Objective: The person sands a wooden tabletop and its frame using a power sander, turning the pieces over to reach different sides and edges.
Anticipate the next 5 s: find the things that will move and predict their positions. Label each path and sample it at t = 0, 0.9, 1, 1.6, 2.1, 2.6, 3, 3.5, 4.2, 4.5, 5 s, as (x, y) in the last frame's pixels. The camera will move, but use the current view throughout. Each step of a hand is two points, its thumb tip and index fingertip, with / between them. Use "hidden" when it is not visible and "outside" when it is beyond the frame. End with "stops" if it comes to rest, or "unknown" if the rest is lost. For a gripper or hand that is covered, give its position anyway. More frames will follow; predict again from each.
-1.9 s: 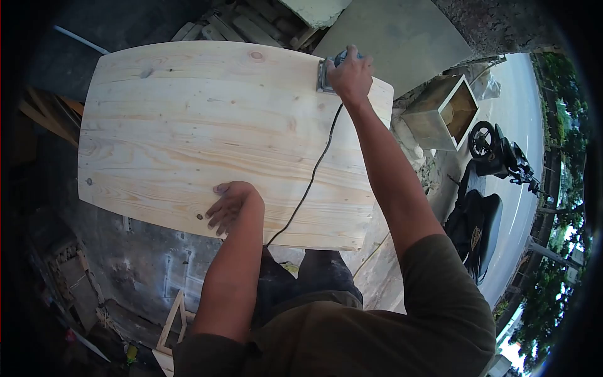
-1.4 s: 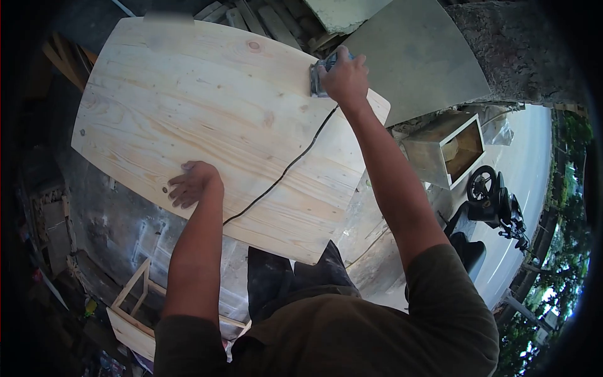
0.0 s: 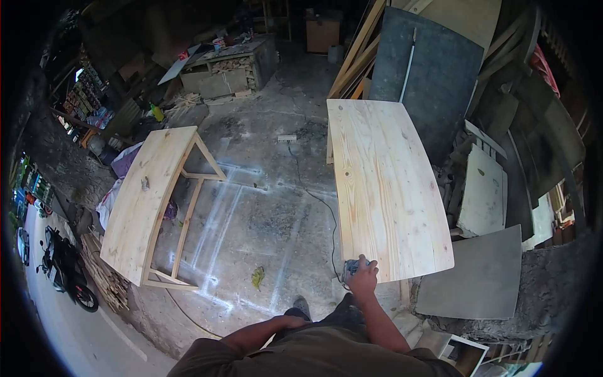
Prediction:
blue corded power sander: (353, 270) (434, 313) (432, 310) (420, 239) (405, 110) (365, 74) (366, 100) (361, 166) (438, 193) (394, 196) (420, 193)
pale pine wood table: (388, 184) (387, 197) (389, 194) (398, 151) (400, 138) (396, 134) (394, 147) (387, 148) (361, 133) (355, 132) (361, 125)
left hand: (310, 324)/(308, 322) (383, 269)/(384, 272) (387, 264)/(388, 266) (417, 141)/(418, 149) (354, 104)/(351, 113) (351, 102)/(363, 109) (348, 66)/(356, 80) (352, 66)/(340, 74) (358, 71)/(342, 79) stops
right hand: (351, 274)/(365, 257) (438, 309)/(449, 313) (435, 309)/(447, 310) (425, 241)/(431, 235) (403, 122)/(421, 107) (360, 83)/(371, 64) (362, 105)/(373, 91) (358, 183)/(360, 167) (436, 192)/(450, 200) (384, 202)/(399, 198) (414, 198)/(430, 197)

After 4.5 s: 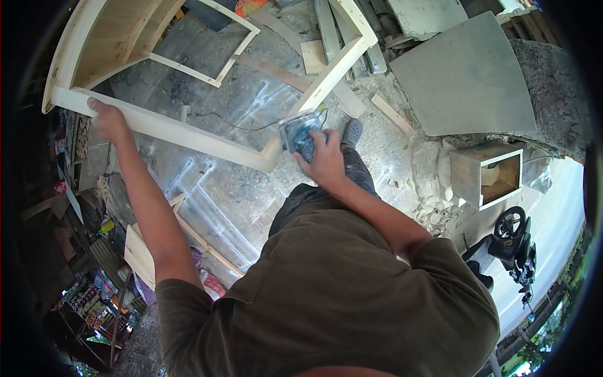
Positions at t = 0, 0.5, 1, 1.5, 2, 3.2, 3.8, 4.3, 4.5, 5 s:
blue corded power sander: (302, 135) (334, 90) outside hidden outside hidden hidden hidden hidden hidden
pale pine wood table: (198, 66) (198, 45) (197, 19) (200, 17) (204, 19) outside (170, 1) (168, 7) outside outside
left hand: (92, 98)/(106, 112) (91, 97)/(105, 113) (95, 115)/(104, 121) (113, 126)/(120, 129) (119, 129)/(128, 133) outside/(91, 5) (103, 3)/(92, 6) (106, 3)/(94, 5) outside/(94, 4) outside/(96, 4)
right hand: (298, 154)/(311, 131) (331, 105)/(352, 82) (367, 15)/outside unknown

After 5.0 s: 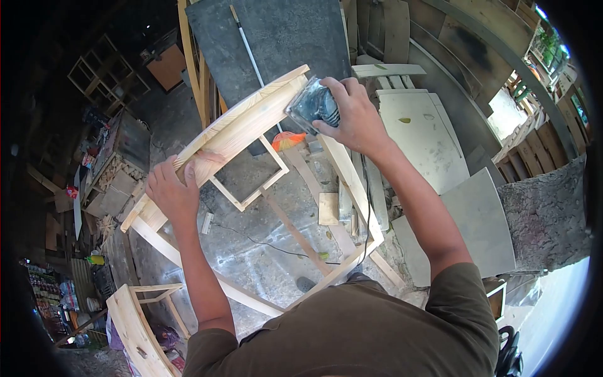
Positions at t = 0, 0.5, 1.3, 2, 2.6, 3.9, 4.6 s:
blue corded power sander: (313, 106) (315, 99) (324, 94) (298, 101) (363, 171) (351, 153) (192, 145)
pale pine wood table: (250, 179) (250, 179) (251, 179) (257, 179) (265, 177) (238, 177) (204, 201)
left hand: (190, 163)/(174, 156) (192, 164)/(175, 159) (193, 165)/(177, 160) (187, 167)/(176, 158) (188, 160)/(171, 154) (156, 185)/(134, 172) (124, 199)/(119, 191)
right hand: (322, 120)/(326, 79) (322, 111)/(333, 73) (322, 105)/(343, 72) (291, 122)/(311, 82) (363, 188)/(381, 162) (351, 158)/(377, 136) (187, 149)/(199, 108)

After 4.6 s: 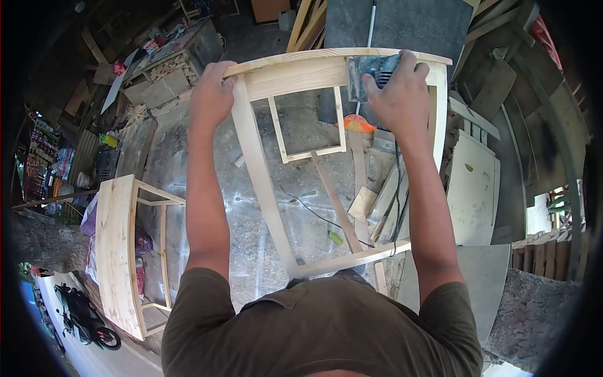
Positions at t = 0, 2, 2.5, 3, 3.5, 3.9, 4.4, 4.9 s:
blue corded power sander: (375, 77) (367, 244) (310, 255) (377, 247) (323, 259) (315, 263) (388, 239) (390, 242)
pale pine wood table: (330, 132) (306, 157) (271, 146) (279, 145) (308, 143) (320, 131) (317, 139) (330, 125)
left hand: (235, 77)/(232, 67) (246, 88)/(261, 102) (241, 93)/(252, 106) (242, 97)/(256, 114) (239, 102)/(256, 124) (241, 100)/(255, 120) (251, 120)/(229, 120) (325, 273)/(315, 259)
right hand: (369, 77)/(405, 56) (360, 239)/(373, 216) (301, 252)/(308, 228) (377, 247)/(378, 222) (333, 259)/(312, 237) (315, 271)/(308, 243) (386, 235)/(387, 222) (386, 237)/(392, 231)

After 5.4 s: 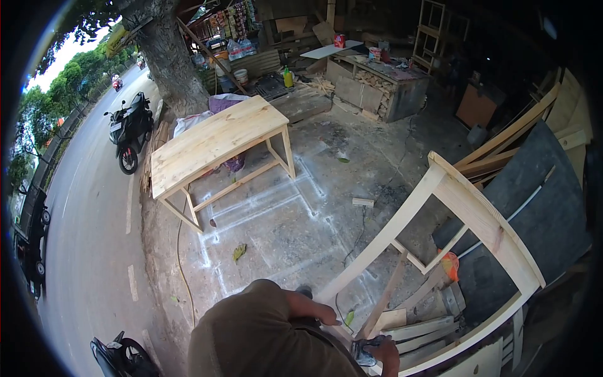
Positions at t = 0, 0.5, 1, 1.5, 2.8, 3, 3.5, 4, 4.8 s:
blue corded power sander: (367, 350) (346, 327) (331, 315) (385, 356) hidden hidden (366, 347) (375, 369) outside
pale pine wood table: (448, 250) (449, 248) (451, 254) (449, 251) (452, 249) (452, 247) (453, 247) (433, 260) (417, 247)
left hand: (339, 327)/(329, 322) (326, 312)/(329, 312) (308, 312)/(308, 310) (340, 333)/(337, 325) (327, 318)/(328, 313) (328, 321)/(329, 315) (328, 329)/(331, 322) (341, 338)/(341, 324) (318, 305)/(323, 298)
right hand: (363, 349)/(381, 342) (346, 332)/(361, 313) (331, 319)/(343, 292) (383, 348)/(389, 352) (376, 338)/(387, 339) (368, 337)/(381, 339) (362, 345)/(391, 337) (363, 373)/outside outside

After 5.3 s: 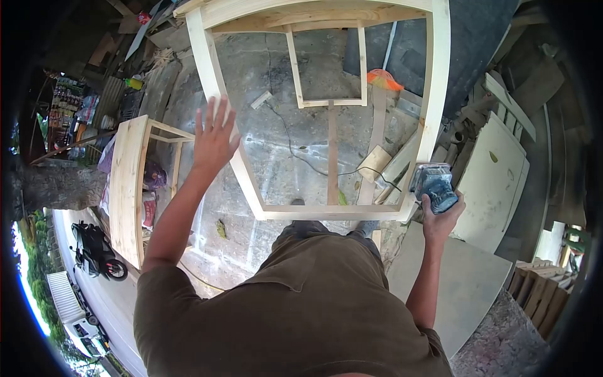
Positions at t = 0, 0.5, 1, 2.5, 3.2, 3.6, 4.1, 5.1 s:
blue corded power sander: (434, 186) (464, 72) (467, 81) (418, 51) (409, 51) (414, 78) (415, 77) (392, 195)
pale pine wood table: (320, 80) (320, 80) (327, 66) (337, 79) (332, 72) (331, 78) (339, 89) (360, 122)
left hand: (236, 133)/(233, 112) (360, 163)/(342, 140) (434, 145)/(422, 124) (414, 48)/(379, 29) (406, 41)/(377, 33) (408, 68)/(379, 66) (409, 63)/(387, 72) (385, 182)/(381, 193)
right hand: (427, 194)/(458, 189) (458, 78)/(496, 71) (461, 86)/(497, 80) outside outside/(442, 2) outside outside outside

